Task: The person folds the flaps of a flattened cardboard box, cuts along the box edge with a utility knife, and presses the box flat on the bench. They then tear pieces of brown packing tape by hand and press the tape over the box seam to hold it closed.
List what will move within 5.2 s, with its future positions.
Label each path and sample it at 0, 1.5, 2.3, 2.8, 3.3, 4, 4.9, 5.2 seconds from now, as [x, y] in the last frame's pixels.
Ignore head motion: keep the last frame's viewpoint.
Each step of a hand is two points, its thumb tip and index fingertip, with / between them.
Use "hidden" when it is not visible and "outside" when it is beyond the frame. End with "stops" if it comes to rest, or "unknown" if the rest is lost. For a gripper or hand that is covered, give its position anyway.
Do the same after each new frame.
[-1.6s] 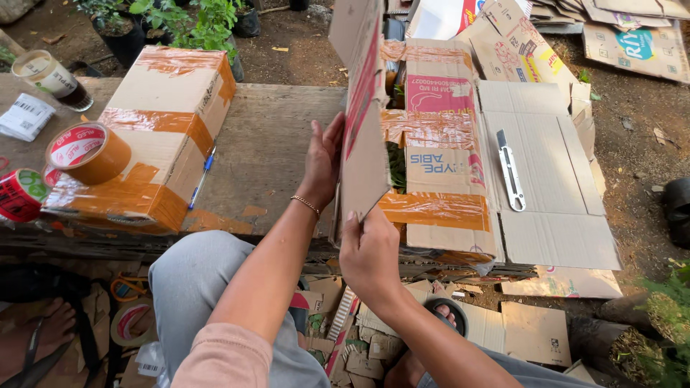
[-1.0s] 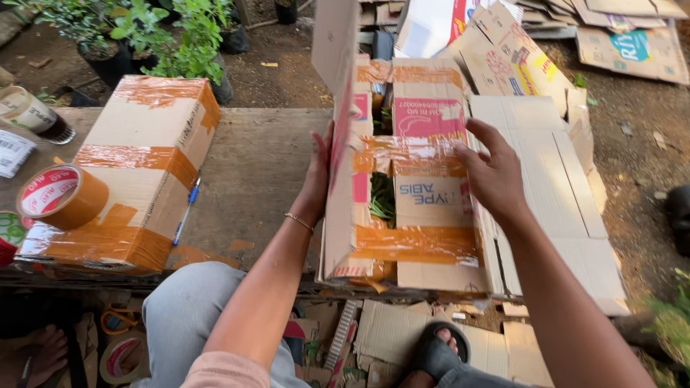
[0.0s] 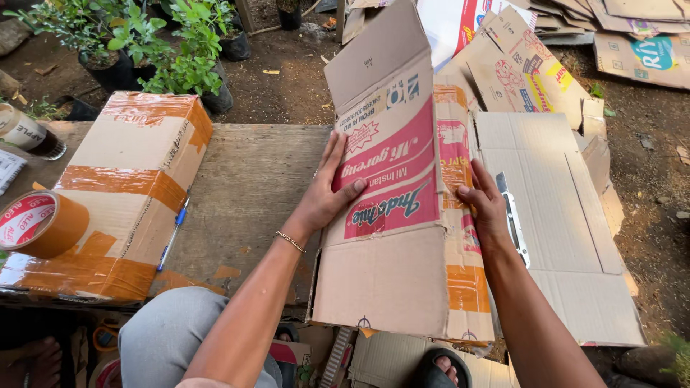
flattened Indomie cardboard box: [386, 183] [416, 202] [402, 189] [399, 188] [393, 198] [401, 208] [402, 196] [394, 196]
taped cardboard plant package with pink print: [458, 210] [486, 234] [464, 211] [462, 205] [467, 211] stops
left hand: [364, 182]/[342, 133] [418, 223]/[407, 165] [420, 245]/[403, 173] [417, 247]/[403, 175] [419, 260]/[400, 181] [425, 280]/[412, 197] [430, 260]/[419, 184] [429, 259]/[442, 195]
right hand: [463, 190]/[473, 161] [434, 159]/[436, 127] [443, 216]/[471, 177] [429, 216]/[462, 170] [422, 130]/[458, 97] [418, 100]/[451, 118] [463, 147]/[461, 141] [471, 196]/[465, 180]

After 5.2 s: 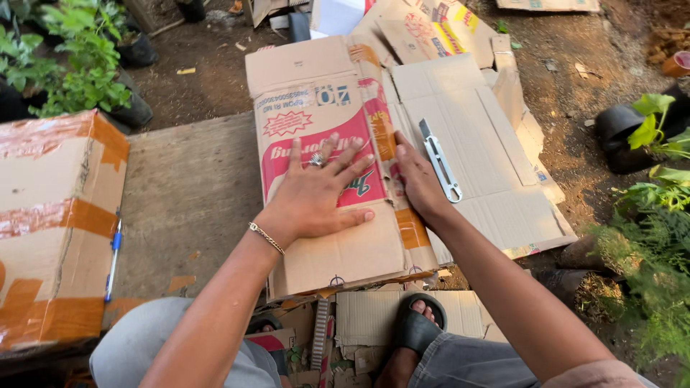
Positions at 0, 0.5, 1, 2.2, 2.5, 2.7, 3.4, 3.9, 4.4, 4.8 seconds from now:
flattened Indomie cardboard box: [329, 167] [331, 162] [317, 170] [285, 208] [284, 211] [282, 212] [277, 218] [268, 223] [269, 220] [271, 225]
metal utility knife: [440, 162] [440, 162] [445, 139] [437, 146] [437, 146] [437, 146] [407, 113] [380, 94] [374, 90] [371, 84]
taped cardboard plant package with pink print: [390, 162] [390, 162] [390, 162] [356, 183] [351, 183] [336, 185] [337, 184] [332, 188] stops
left hand: [372, 218]/[370, 155] [406, 221]/[408, 162] [388, 222]/[386, 187] [353, 104]/[305, 36] [342, 92]/[307, 41] [345, 87]/[309, 40] [343, 90]/[307, 42] [337, 85]/[302, 41] [344, 82]/[304, 44] [345, 85]/[304, 44]
right hand: [400, 150]/[395, 137] [415, 174]/[403, 167] [416, 167]/[425, 151] [325, 170]/[354, 130] [322, 164]/[352, 132] [376, 146]/[388, 128] [398, 135]/[399, 128] [367, 108]/[363, 104] [365, 108]/[357, 103] [367, 102]/[363, 97]

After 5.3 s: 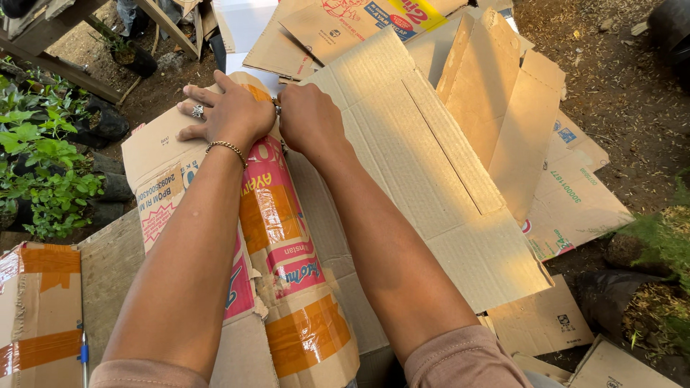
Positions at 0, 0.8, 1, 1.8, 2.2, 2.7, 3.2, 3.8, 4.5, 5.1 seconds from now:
flattened Indomie cardboard box: [239, 280] [233, 278] [227, 279] [225, 283] [234, 280] [231, 274] [232, 283] [218, 297] [186, 292] [188, 296]
metal utility knife: [277, 106] [292, 118] [298, 110] hidden hidden [290, 116] [323, 95] [302, 114] [294, 115] [283, 114]
taped cardboard plant package with pink print: [278, 232] [274, 226] [269, 225] [269, 233] [277, 228] [275, 223] [274, 223] [260, 227] [242, 235] [246, 236]
left hand: [272, 99]/[210, 74] [270, 100]/[211, 70] [270, 111]/[207, 68] [264, 111]/[201, 70] [270, 112]/[206, 71] [263, 103]/[206, 64] [285, 127]/[219, 57] [263, 115]/[211, 56] [249, 114]/[191, 42] [256, 115]/[193, 42]
right hand: [296, 117]/[288, 114] [306, 121]/[297, 109] [309, 116]/[305, 102] [280, 119]/[278, 114] [301, 122]/[292, 112] [306, 127]/[294, 113] [330, 104]/[334, 92] [306, 123]/[305, 110] [293, 126]/[288, 111] [290, 125]/[276, 110]

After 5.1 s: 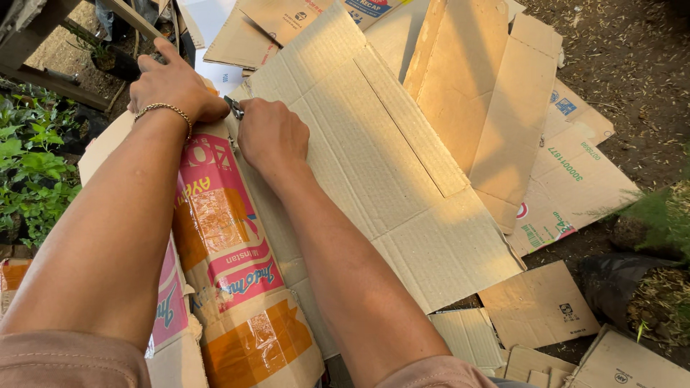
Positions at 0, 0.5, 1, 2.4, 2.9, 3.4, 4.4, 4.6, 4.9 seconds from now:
flattened Indomie cardboard box: [169, 302] [175, 301] [190, 296] [225, 291] [234, 261] [194, 245] [226, 246] [227, 244] [229, 249]
metal utility knife: [236, 109] [237, 110] [237, 111] [257, 141] [265, 148] [274, 166] [298, 238] [309, 256] [316, 279]
taped cardboard plant package with pink print: [226, 237] [234, 238] [244, 231] [270, 226] [280, 217] [268, 213] [275, 206] stops
left hand: [224, 111]/[147, 39] [226, 109]/[149, 35] [229, 110]/[155, 37] [224, 109]/[188, 74] [239, 98]/[202, 80] [218, 69]/[207, 75] [240, 104]/[176, 63] [232, 112]/[176, 63] [230, 114]/[176, 63]
right hand: [254, 119]/[240, 104] [243, 122]/[240, 121] [258, 119]/[254, 116] [278, 148]/[269, 145] [282, 155]/[273, 149] [291, 176]/[283, 168] [321, 267]/[310, 237] [330, 294]/[323, 259] [340, 321]/[334, 281]

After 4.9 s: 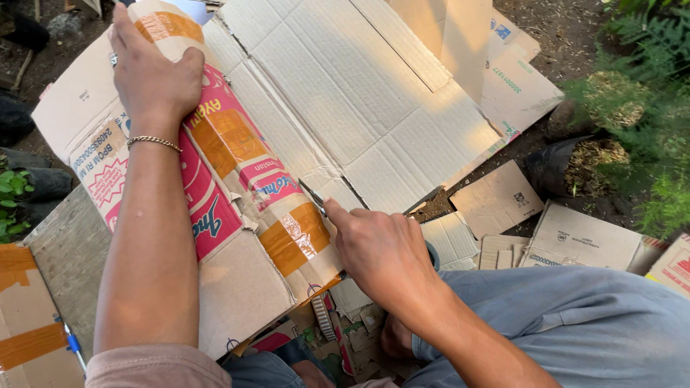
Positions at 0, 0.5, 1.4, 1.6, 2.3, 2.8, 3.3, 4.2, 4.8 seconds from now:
flattened Indomie cardboard box: [210, 205] [207, 210] [206, 200] [206, 202] [205, 197] [207, 187] [98, 254] [156, 198] [187, 186]
metal utility knife: [316, 200] [316, 188] [319, 203] [333, 218] [376, 261] [463, 267] [199, 249] [120, 267] [109, 296]
taped cardboard plant package with pink print: [250, 162] [249, 160] [249, 160] [249, 159] [249, 155] [205, 161] stops
left hand: [185, 62]/[112, 3] [184, 60]/[111, 5] [185, 57]/[113, 12] [184, 56]/[114, 12] [183, 56]/[120, 13] [125, 13]/outside outside [156, 252]/[135, 257] [198, 202]/[138, 178]
right hand: [345, 231]/[332, 200] [343, 222]/[330, 194] [352, 232]/[332, 199] [362, 254]/[345, 220] [420, 313]/[392, 268] [474, 287]/[473, 253] [256, 269]/[260, 251] [204, 178]/[207, 115] [238, 174]/[255, 130]

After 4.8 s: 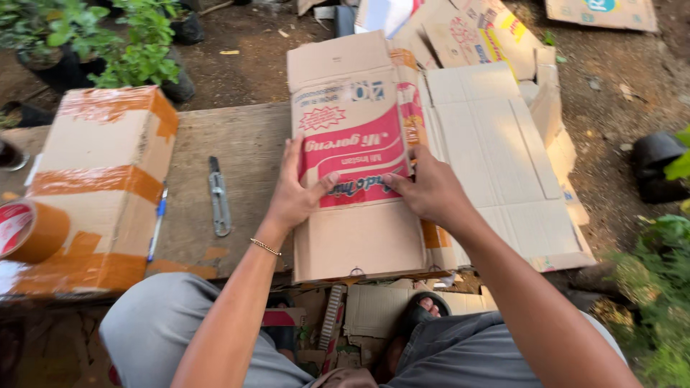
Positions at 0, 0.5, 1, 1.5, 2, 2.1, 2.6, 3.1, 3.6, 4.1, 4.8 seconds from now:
flattened Indomie cardboard box: [356, 162] [355, 165] [387, 166] [400, 168] [387, 151] [381, 156] [386, 166] [387, 167] [389, 171] [386, 168] [388, 165]
left hand: [333, 176]/[295, 134] [388, 207]/[387, 149] [407, 197]/[405, 149] [408, 199]/[412, 164] [382, 192]/[394, 166] [383, 190]/[399, 168] [386, 181]/[386, 126] [397, 194]/[405, 139] [391, 156]/[385, 108] [373, 128]/[381, 101] [388, 110]/[395, 93]
right hand: [384, 176]/[407, 157] [508, 176]/[549, 161] [547, 155]/[513, 161] [474, 145]/[434, 155] [433, 151]/[418, 141] [428, 152]/[418, 142] [428, 151]/[428, 120] [430, 161]/[433, 114] [439, 99]/[429, 95] [426, 78]/[409, 67] [399, 101]/[416, 55]

